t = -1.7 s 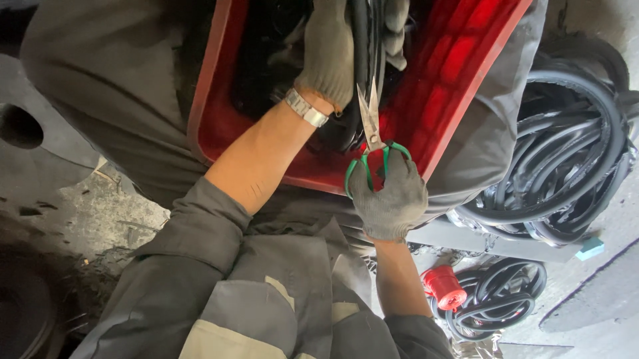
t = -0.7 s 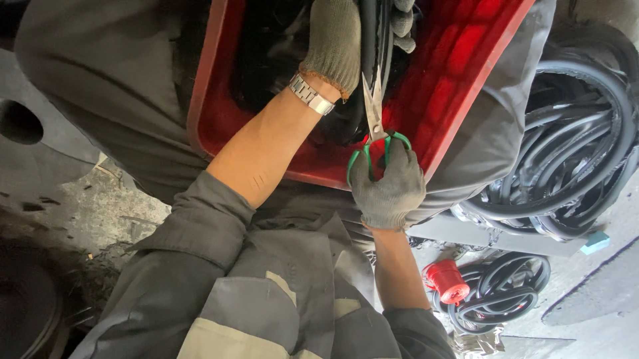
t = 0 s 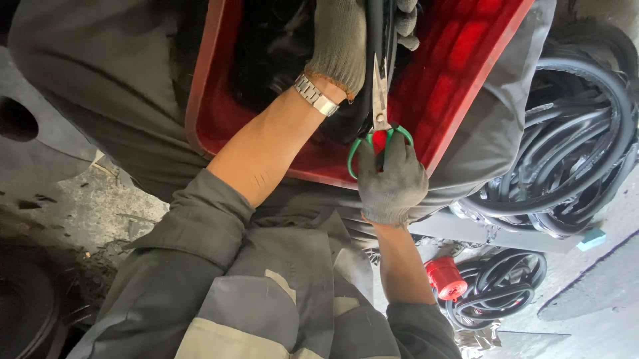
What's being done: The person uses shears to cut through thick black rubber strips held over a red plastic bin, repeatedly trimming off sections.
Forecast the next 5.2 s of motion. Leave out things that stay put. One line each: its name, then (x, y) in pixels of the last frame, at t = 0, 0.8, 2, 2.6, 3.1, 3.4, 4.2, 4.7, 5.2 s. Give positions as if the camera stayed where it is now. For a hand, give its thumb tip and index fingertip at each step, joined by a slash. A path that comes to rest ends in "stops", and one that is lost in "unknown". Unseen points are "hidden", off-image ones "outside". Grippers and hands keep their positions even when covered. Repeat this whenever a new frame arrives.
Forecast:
green-handled shears: (380, 120) (376, 121) (389, 114) (443, 116) (430, 138) (423, 111) (426, 71) (389, 141) (383, 137)
black rubber strip loop: (378, 45) (378, 44) (377, 50) (388, 71) (382, 67) (403, 32) (386, 78) (378, 58) (379, 55)
left hand: outside outside outside (423, 9)/(433, 28) outside/(429, 8) (447, 46)/(440, 51) (433, 5)/(423, 29) outside/(405, 1) outside/(403, 3)
right hand: (364, 140)/(390, 128) (358, 143)/(384, 136) (384, 138)/(400, 128) (406, 133)/(407, 135) (401, 142)/(403, 135) (412, 122)/(411, 111) (409, 113)/(437, 84) (380, 163)/(402, 149) (373, 158)/(398, 146)

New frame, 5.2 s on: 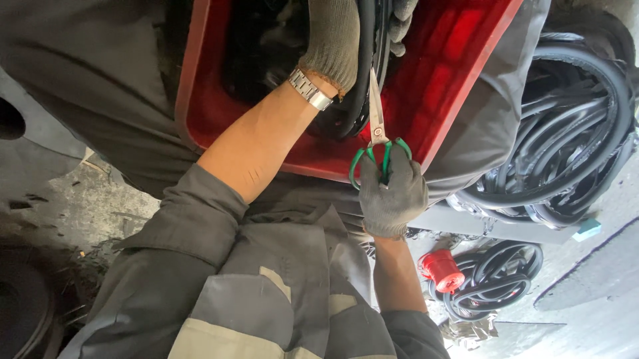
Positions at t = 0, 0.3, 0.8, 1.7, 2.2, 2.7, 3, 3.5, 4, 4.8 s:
green-handled shears: (377, 134) (377, 130) (373, 133) (379, 121) (377, 120) (426, 114) (384, 128) (378, 110) (379, 114) (383, 105)
black rubber strip loop: (371, 50) (371, 49) (370, 49) (366, 48) (366, 49) (378, 53) (372, 51) (374, 39) (377, 40) (383, 34)
left hand: outside outside outside/(390, 1) outside/(380, 5) outside/(385, 5) outside/(401, 12) outside/(389, 7) outside/(394, 12) outside/(398, 17) outside/(392, 15)
right hand: (368, 155)/(392, 143) (366, 150)/(392, 139) (363, 155)/(389, 138) (366, 143)/(392, 132) (366, 140)/(392, 128) (410, 138)/(426, 127) (374, 155)/(401, 137) (363, 135)/(395, 119) (368, 134)/(397, 120) (365, 130)/(399, 113)

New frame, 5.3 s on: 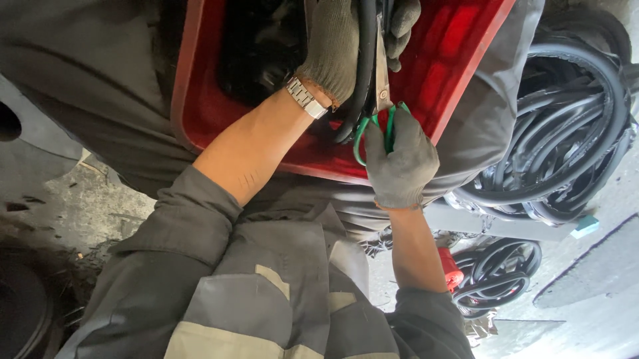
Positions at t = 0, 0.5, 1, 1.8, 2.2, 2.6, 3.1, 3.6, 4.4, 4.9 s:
green-handled shears: (383, 97) (382, 128) (399, 113) (386, 116) (384, 109) (389, 103) (394, 86) (408, 52) (421, 17) (490, 42)
left hand: outside/(391, 13) outside/(387, 3) outside/(377, 6) outside/(391, 17) outside/(394, 20) outside/(399, 21) outside/(389, 26) (388, 31)/(387, 33) outside/(402, 27) outside/(399, 13)
right hand: (372, 122)/(396, 107) (374, 148)/(392, 137) (392, 139)/(410, 129) (378, 143)/(398, 132) (371, 132)/(398, 122) (375, 130)/(400, 119) (381, 116)/(406, 110) (402, 91)/(425, 89) (420, 58)/(445, 52) (497, 76)/(507, 74)

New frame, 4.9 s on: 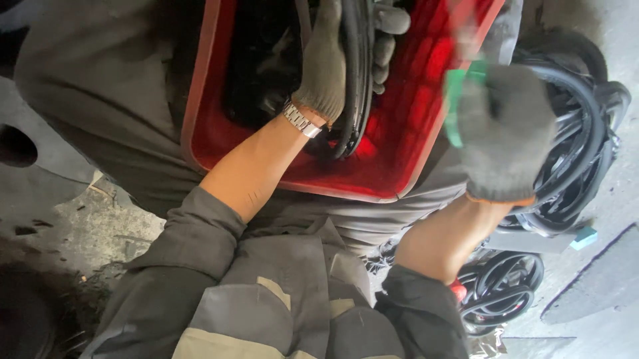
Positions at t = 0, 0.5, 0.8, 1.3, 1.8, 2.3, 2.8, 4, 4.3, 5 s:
green-handled shears: (464, 58) (391, 84) (384, 128) (390, 137) (375, 139) (377, 142) (379, 137) (376, 127) (378, 139) (375, 127)
black rubber strip loop: (358, 65) (370, 55) (348, 65) (375, 59) (367, 67) (366, 69) (366, 70) (374, 59) (368, 69) (363, 69)
left hand: outside/(383, 36) (360, 32)/outside outside (363, 8)/(371, 7) (349, 12)/(363, 35) (352, 15)/(365, 38) (350, 17)/(364, 37) (355, 21)/(363, 32) (349, 14)/(366, 38) (346, 17)/(363, 41)
right hand: (473, 87)/(482, 85) (366, 116)/(382, 101) (350, 154)/(365, 133) (380, 165)/(386, 147) (370, 165)/(390, 146) (370, 165)/(392, 149) (371, 160)/(394, 145) (370, 151)/(394, 136) (371, 160)/(393, 146) (367, 149)/(394, 135)

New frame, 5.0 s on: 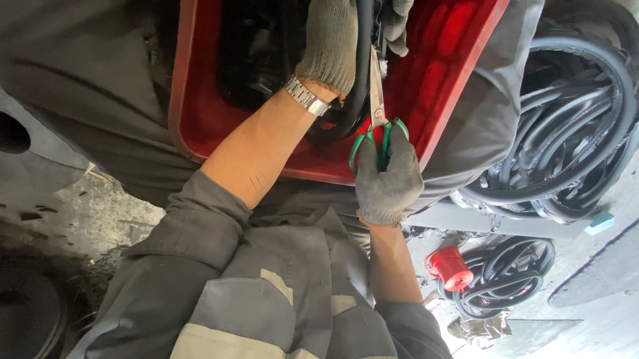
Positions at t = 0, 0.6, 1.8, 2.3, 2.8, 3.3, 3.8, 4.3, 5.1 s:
green-handled shears: (378, 115) (378, 109) (379, 85) (387, 88) (386, 111) (388, 100) (391, 82) (393, 82) (399, 61)
black rubber strip loop: (365, 48) (364, 48) (365, 53) (372, 51) (373, 48) (375, 47) (374, 45) (378, 51) (380, 52)
left hand: outside/(365, 15) outside/(367, 12) outside/(377, 5) outside/(388, 3) outside/(394, 2) outside outside/(404, 2) outside/(398, 7) (405, 48)/(381, 15)
right hand: (369, 138)/(399, 122) (368, 134)/(398, 117) (363, 114)/(399, 88) (373, 115)/(401, 95) (374, 136)/(397, 122) (376, 123)/(403, 109) (380, 110)/(400, 100) (377, 110)/(407, 89) (380, 93)/(416, 68)

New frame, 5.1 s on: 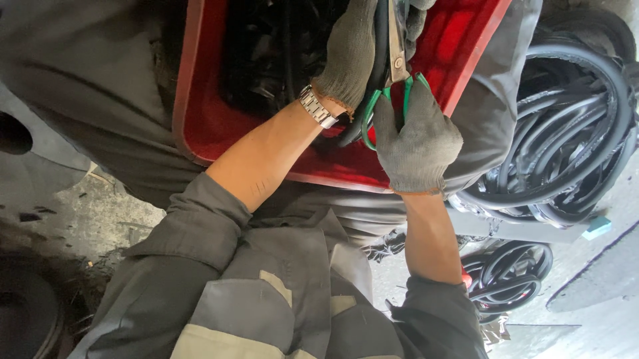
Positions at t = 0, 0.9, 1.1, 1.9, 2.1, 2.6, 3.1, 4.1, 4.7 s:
green-handled shears: (398, 66) (404, 142) (397, 133) (386, 146) (376, 135) (379, 127) (381, 119) (397, 84) (419, 45)
black rubber strip loop: (379, 58) (393, 49) (398, 46) (377, 52) (374, 51) (377, 50) (377, 50) (382, 54) (389, 55)
right hand: (380, 96)/(415, 72) (389, 165)/(407, 151) (383, 156)/(402, 144) (378, 164)/(387, 153) (369, 156)/(384, 142) (369, 146)/(390, 134) (371, 137)/(392, 127) (384, 109)/(404, 101) (409, 82)/(424, 74)

